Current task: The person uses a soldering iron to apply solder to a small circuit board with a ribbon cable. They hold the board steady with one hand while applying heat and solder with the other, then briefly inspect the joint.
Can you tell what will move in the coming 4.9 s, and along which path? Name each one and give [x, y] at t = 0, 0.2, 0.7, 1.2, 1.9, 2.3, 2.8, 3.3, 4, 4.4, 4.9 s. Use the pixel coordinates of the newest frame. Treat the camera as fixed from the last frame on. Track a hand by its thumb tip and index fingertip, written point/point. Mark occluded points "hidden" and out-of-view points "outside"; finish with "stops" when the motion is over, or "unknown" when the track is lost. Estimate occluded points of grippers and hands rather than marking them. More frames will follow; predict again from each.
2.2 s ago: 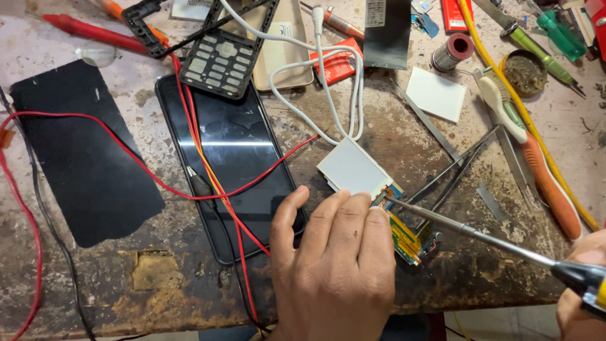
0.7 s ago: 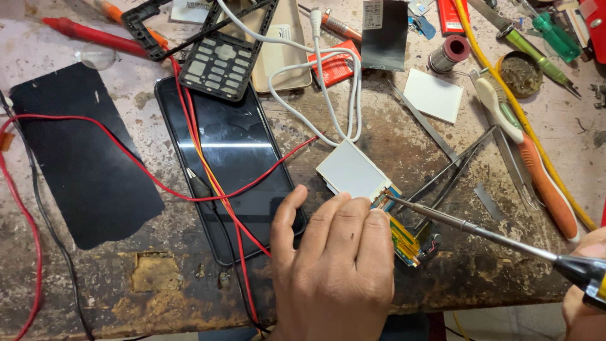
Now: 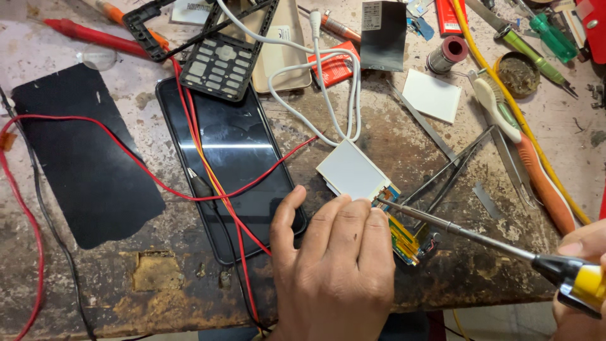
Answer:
yellow-handled soldering iron: [549, 266] [549, 265] [562, 261] [555, 263] [555, 266] [546, 263] [541, 275] [546, 275] [555, 274] [545, 273] [519, 259]
right hand: [592, 253]/[551, 240] [589, 253]/[550, 238] [590, 253]/[551, 237] [587, 255]/[550, 237] [584, 256]/[549, 237] [576, 260]/[544, 241] [536, 262]/[534, 286] [542, 255]/[531, 257] [567, 264]/[542, 251] [536, 267]/[536, 300] [563, 261]/[557, 244]

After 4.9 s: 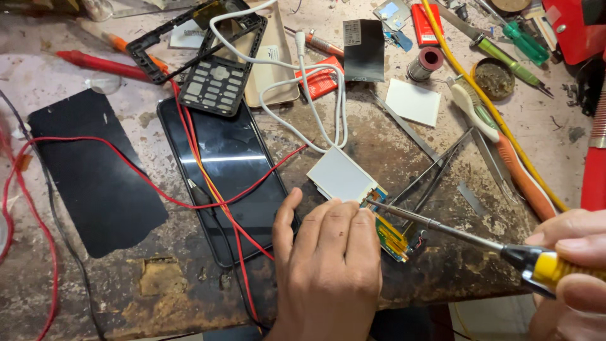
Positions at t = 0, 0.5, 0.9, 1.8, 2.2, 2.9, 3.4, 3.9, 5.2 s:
yellow-handled soldering iron: [517, 255] [516, 250] [519, 255] [527, 246] [473, 191] [480, 192] [537, 220] [518, 216] [492, 207]
right hand: [559, 254]/[552, 238] [572, 269]/[577, 236] [569, 271]/[568, 237] outside/[572, 256] [416, 241]/[448, 214] [462, 231]/[491, 199] outside/[589, 222] [598, 203]/[575, 200] [592, 196]/[574, 189]

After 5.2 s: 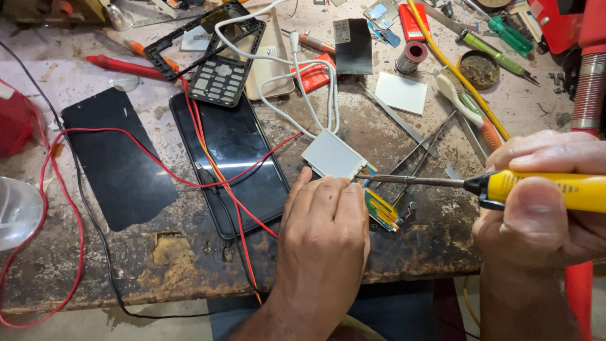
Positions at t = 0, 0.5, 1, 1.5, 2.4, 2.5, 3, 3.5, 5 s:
right hand: [563, 166]/[553, 164] [561, 166]/[553, 164] [559, 169]/[552, 165] [557, 169]/[553, 161] [552, 175]/[552, 165] [552, 175]/[552, 165] [548, 177]/[550, 164] [542, 179]/[549, 165] [538, 191]/[549, 171]

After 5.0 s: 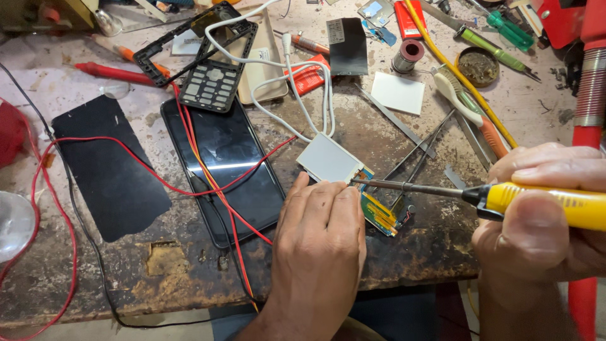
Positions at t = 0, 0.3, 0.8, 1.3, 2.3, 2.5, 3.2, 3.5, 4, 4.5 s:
yellow-handled soldering iron: [474, 195] [490, 195] [492, 194] [500, 179] [517, 137] [519, 137] [518, 139] stops
phone circuit board with white display: [353, 181] [354, 181] [352, 181] [354, 184] [365, 195] [366, 196] [359, 191] [358, 192] [358, 191] [337, 183]
left hand: [361, 205]/[353, 189] [361, 207]/[351, 188] [361, 205]/[352, 189] [363, 203]/[349, 196] [445, 244]/[441, 228] [440, 234]/[429, 223] [422, 253]/[417, 237] [421, 257]/[422, 247] [434, 251]/[431, 239] [390, 266]/[391, 250]
right hand: [538, 196]/[549, 174] [542, 194]/[555, 172] [542, 196]/[554, 171] [551, 205]/[558, 173] [568, 171]/[557, 154] [572, 172]/[550, 155] [573, 184]/[554, 159] [570, 186]/[552, 160] [574, 191]/[550, 164] [568, 183]/[549, 160]

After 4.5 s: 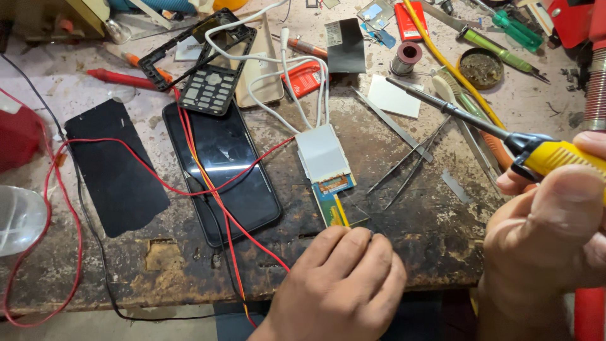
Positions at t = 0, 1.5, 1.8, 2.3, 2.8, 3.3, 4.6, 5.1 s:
yellow-handled soldering iron: [519, 145] outside outside hidden hidden hidden hidden hidden
small flat metal blade: [455, 187] [455, 187] [455, 187] [442, 186] [410, 177] [371, 181] [341, 197] [339, 197]
left hand: [385, 271]/[385, 254] [344, 246]/[364, 230] [351, 253]/[366, 234] [372, 286]/[355, 271] [349, 233]/[310, 187] [331, 219]/[332, 196] [333, 224]/[330, 203] [333, 225]/[330, 203]
right hand: [572, 189]/[555, 164] outside outside [445, 195]/[454, 172] [422, 186]/[428, 171] [382, 198]/[383, 169] [362, 205]/[356, 189] [358, 206]/[355, 191]

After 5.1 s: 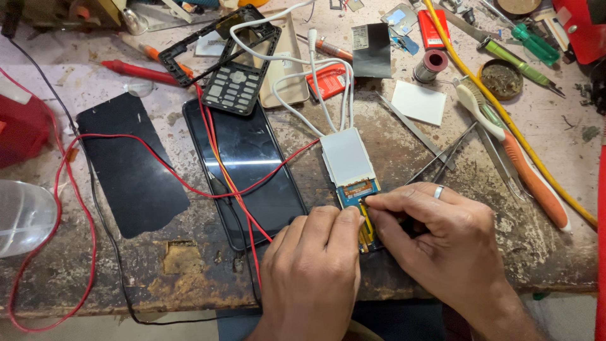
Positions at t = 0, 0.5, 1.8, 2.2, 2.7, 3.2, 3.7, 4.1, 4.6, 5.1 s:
small flat metal blade: [365, 205] [366, 206] [385, 198] [374, 201] [367, 205] [365, 206] [363, 208] [383, 203] [429, 191] [426, 187]
left hand: [353, 231]/[351, 209] [351, 234]/[353, 210] [355, 230]/[355, 212] [354, 230]/[354, 210] [353, 232]/[355, 210] [353, 232]/[355, 208] [348, 235]/[353, 215] [336, 227]/[322, 218] [369, 78]/[370, 83] [380, 92]/[383, 92]
right hand: [378, 213]/[377, 197] [376, 214]/[378, 201] [396, 214]/[393, 188] [388, 214]/[382, 194] [380, 214]/[379, 197] [376, 213]/[374, 199] [373, 213]/[372, 202] [392, 206]/[393, 193] [438, 196]/[442, 180] [436, 193]/[437, 178]

